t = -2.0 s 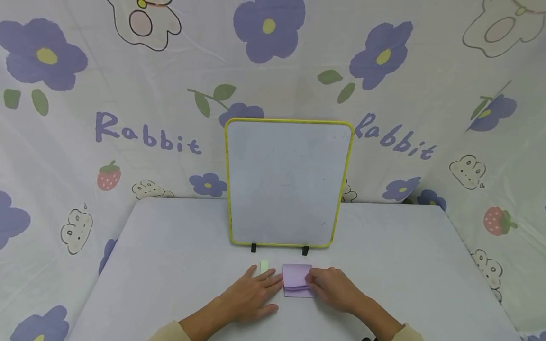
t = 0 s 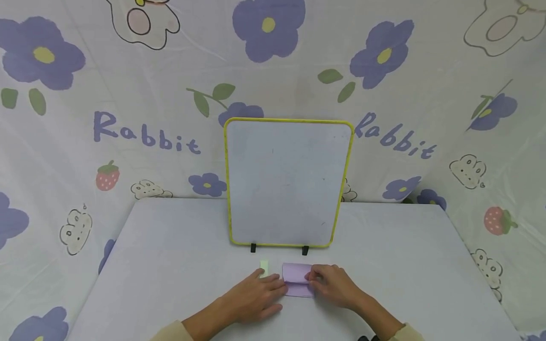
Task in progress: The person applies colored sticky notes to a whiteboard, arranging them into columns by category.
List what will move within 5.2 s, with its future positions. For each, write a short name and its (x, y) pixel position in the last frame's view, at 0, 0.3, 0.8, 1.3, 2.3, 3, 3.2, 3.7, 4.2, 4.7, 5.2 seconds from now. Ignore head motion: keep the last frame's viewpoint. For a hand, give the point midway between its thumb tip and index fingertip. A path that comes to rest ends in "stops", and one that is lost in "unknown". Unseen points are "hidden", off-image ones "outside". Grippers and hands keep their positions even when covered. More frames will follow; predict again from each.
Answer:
purple square sticky note: (297, 274) (297, 273) (297, 271) (298, 269) (302, 234) (313, 182) (316, 170) stops
right hand: (310, 272) (310, 272) (310, 271) (311, 260) (320, 231) (332, 188) (334, 178) (334, 173) (330, 177) stops

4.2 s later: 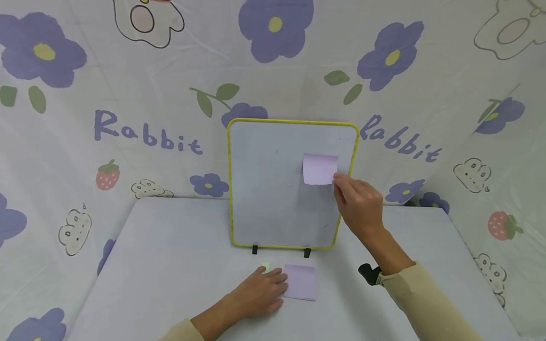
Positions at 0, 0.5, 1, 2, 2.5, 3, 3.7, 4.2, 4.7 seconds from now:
left hand: (288, 282) (289, 282) (290, 277) (304, 178) stops
right hand: (335, 180) (334, 180) (335, 181) (334, 182) (333, 182) (326, 182) (313, 177) unknown

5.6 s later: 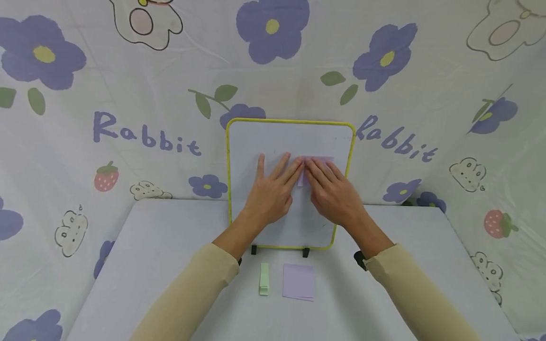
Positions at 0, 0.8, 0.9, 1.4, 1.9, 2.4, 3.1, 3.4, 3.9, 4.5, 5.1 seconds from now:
right hand: (310, 178) (328, 177) (326, 177) (312, 177) (310, 178) (311, 182) (317, 222) (316, 240) (311, 266) (310, 278) (311, 279)

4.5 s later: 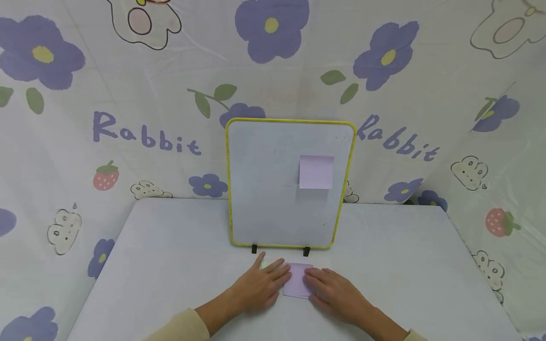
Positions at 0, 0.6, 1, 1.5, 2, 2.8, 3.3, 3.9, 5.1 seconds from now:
purple square sticky note: (298, 279) (298, 277) (298, 273) (299, 275) (305, 281) (311, 229) (311, 210) (310, 211) (309, 216)
right hand: (308, 277) (309, 278) (311, 276) (316, 274) (323, 272) (328, 231) (327, 214) (325, 216) (322, 220)

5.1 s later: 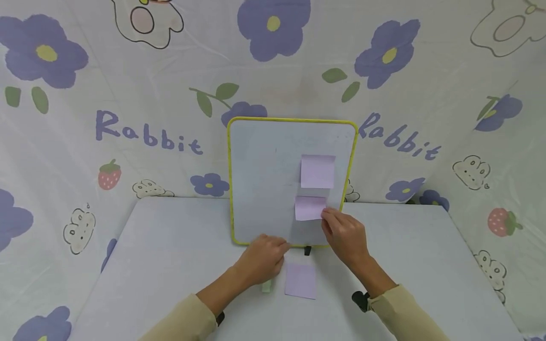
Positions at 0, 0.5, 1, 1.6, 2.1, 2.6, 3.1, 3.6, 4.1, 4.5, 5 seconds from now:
left hand: (290, 242) (294, 209) stops
right hand: (324, 213) (323, 212) (319, 215) (307, 210) (309, 210) (312, 209) (315, 211) (325, 211) unknown

